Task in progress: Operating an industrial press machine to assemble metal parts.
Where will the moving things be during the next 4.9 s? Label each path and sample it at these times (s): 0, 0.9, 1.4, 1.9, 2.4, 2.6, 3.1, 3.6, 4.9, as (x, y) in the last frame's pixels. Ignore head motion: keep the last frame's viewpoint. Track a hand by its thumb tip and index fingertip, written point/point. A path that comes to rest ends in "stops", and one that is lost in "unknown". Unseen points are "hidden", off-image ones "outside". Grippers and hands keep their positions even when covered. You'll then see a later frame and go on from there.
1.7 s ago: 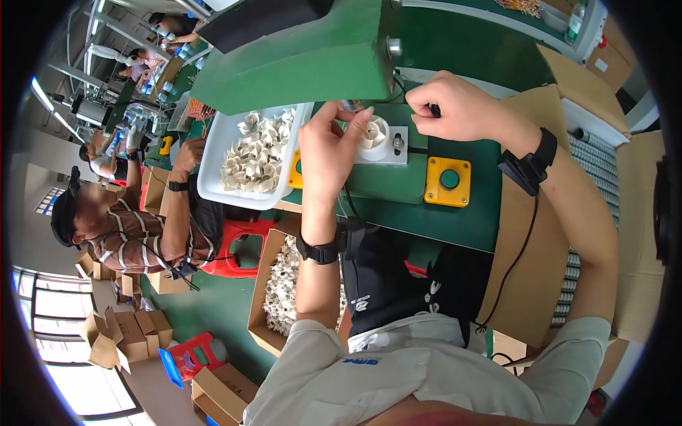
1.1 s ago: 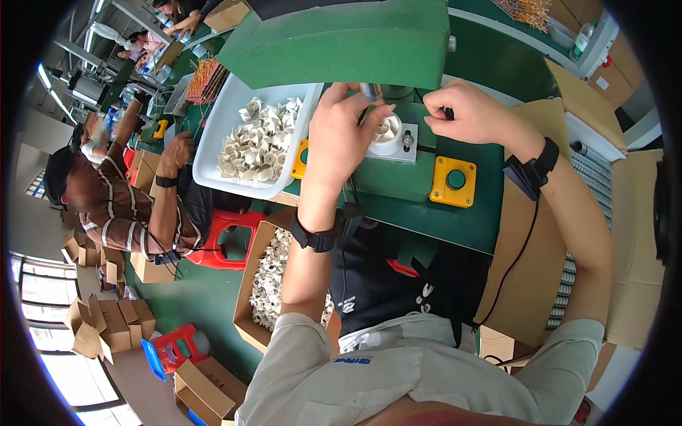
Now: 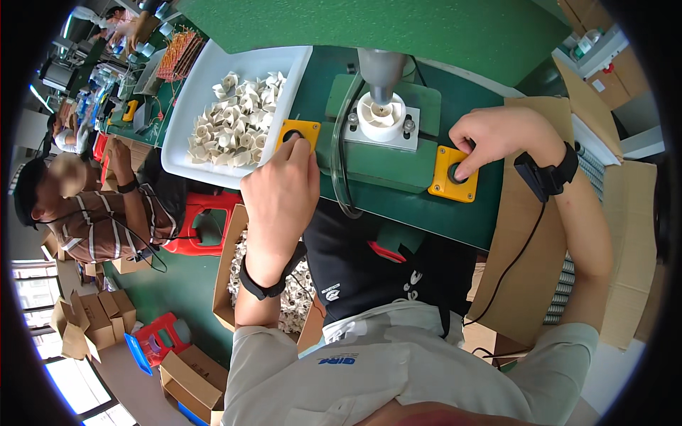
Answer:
white plastic impeller: hidden hidden hidden (320, 103) (383, 92) (382, 92) (387, 100) (372, 107) (281, 228)
dark metal ring: hidden hidden (431, 105) (451, 89) hidden hidden hidden hidden (398, 70)
left hand: (311, 154)/(300, 161) (246, 248)/(230, 240) (273, 150)/(272, 131) (316, 120)/(316, 80) (396, 94)/(383, 71) (398, 94)/(382, 70) (401, 101)/(386, 69) (312, 175)/(297, 150) (295, 223)/(280, 218)
right hand: (461, 181)/(482, 152) (378, 94)/(382, 77) (408, 123)/(401, 84) (427, 104)/(430, 91) (419, 101)/(425, 93) (419, 97)/(425, 89) (422, 113)/(440, 101) (463, 173)/(479, 146) (387, 3)/(365, 55)

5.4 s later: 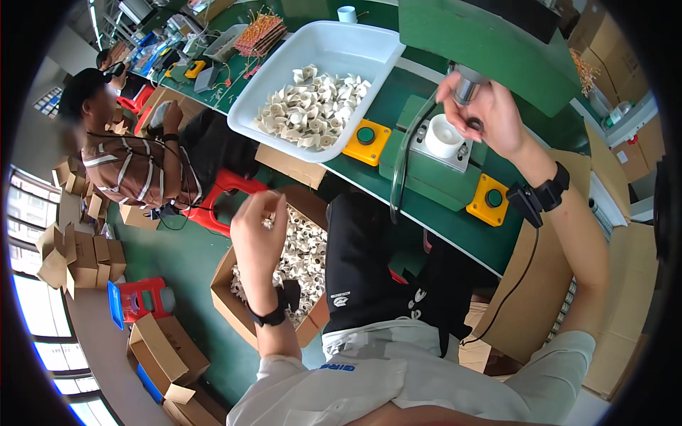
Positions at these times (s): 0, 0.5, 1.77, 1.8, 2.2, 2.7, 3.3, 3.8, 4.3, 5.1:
white plastic impeller: hidden (299, 109) (446, 127) (446, 127) (444, 132) stops
left hand: (283, 201)/(276, 195) (311, 115)/(305, 102) (448, 134)/(444, 117) (448, 134)/(444, 117) (448, 139)/(447, 118) (372, 171)/(364, 158) (370, 152)/(365, 148) (126, 231)/outside (224, 365)/(511, 40) (229, 325)/(432, 242)
right hand: (492, 63)/(449, 99) (490, 109)/(478, 136) (480, 122)/(487, 142) (480, 123)/(488, 141) (477, 131)/(490, 144) (489, 203)/(501, 188) (485, 208)/(503, 189) (480, 144)/(502, 150) stops

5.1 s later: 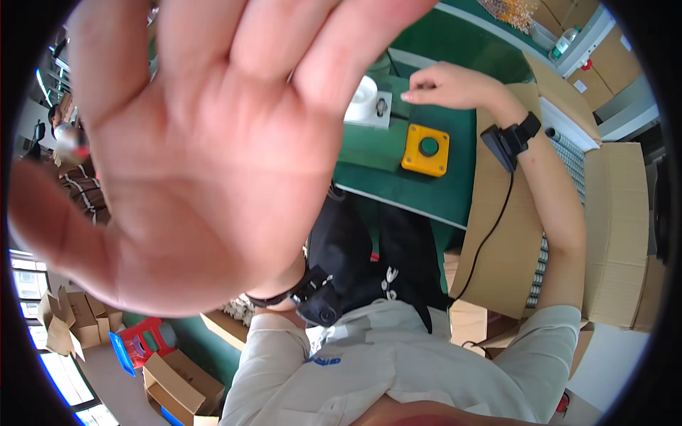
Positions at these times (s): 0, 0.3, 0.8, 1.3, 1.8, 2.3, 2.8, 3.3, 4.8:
white plastic impeller: (355, 89) (355, 89) (355, 89) (334, 101) (258, 218) hidden hidden hidden hidden
dark metal ring: hidden hidden hidden (431, 69) (408, 150) (409, 111) (361, 55) hidden hidden
left hand: (81, 265)/(65, 136) (92, 206)/(138, 48) (245, 79)/(257, 46) (373, 94)/(347, 82) (274, 216)/(257, 200) (294, 247)/(277, 229) (333, 223)/(325, 202) (323, 221)/(317, 201) unknown
right hand: (407, 94)/(431, 96) (407, 98)/(430, 99) (405, 95)/(424, 99) (409, 45)/(395, 58) (415, 68)/(373, 86) (386, 71)/(375, 98) outside/(334, 20) (547, 58)/(541, 59) (552, 148)/(559, 139)

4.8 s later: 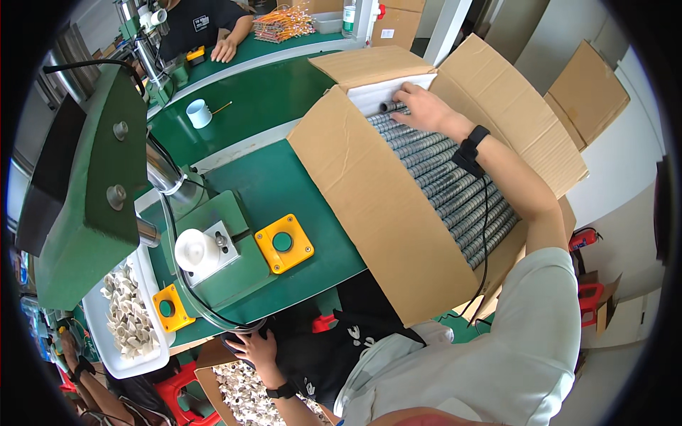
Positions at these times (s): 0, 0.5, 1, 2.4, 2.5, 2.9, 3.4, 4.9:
stack of shiny metal rings: (394, 105) hidden hidden (415, 102) (417, 98) (408, 93) (353, 304) (257, 367)
right hand: (395, 115)/(395, 101) (395, 117)/(388, 113) (391, 107)/(394, 108) (425, 109)/(424, 104) (423, 107)/(422, 102) (413, 103)/(417, 97) (348, 324)/(384, 290) (258, 383)/(255, 370)

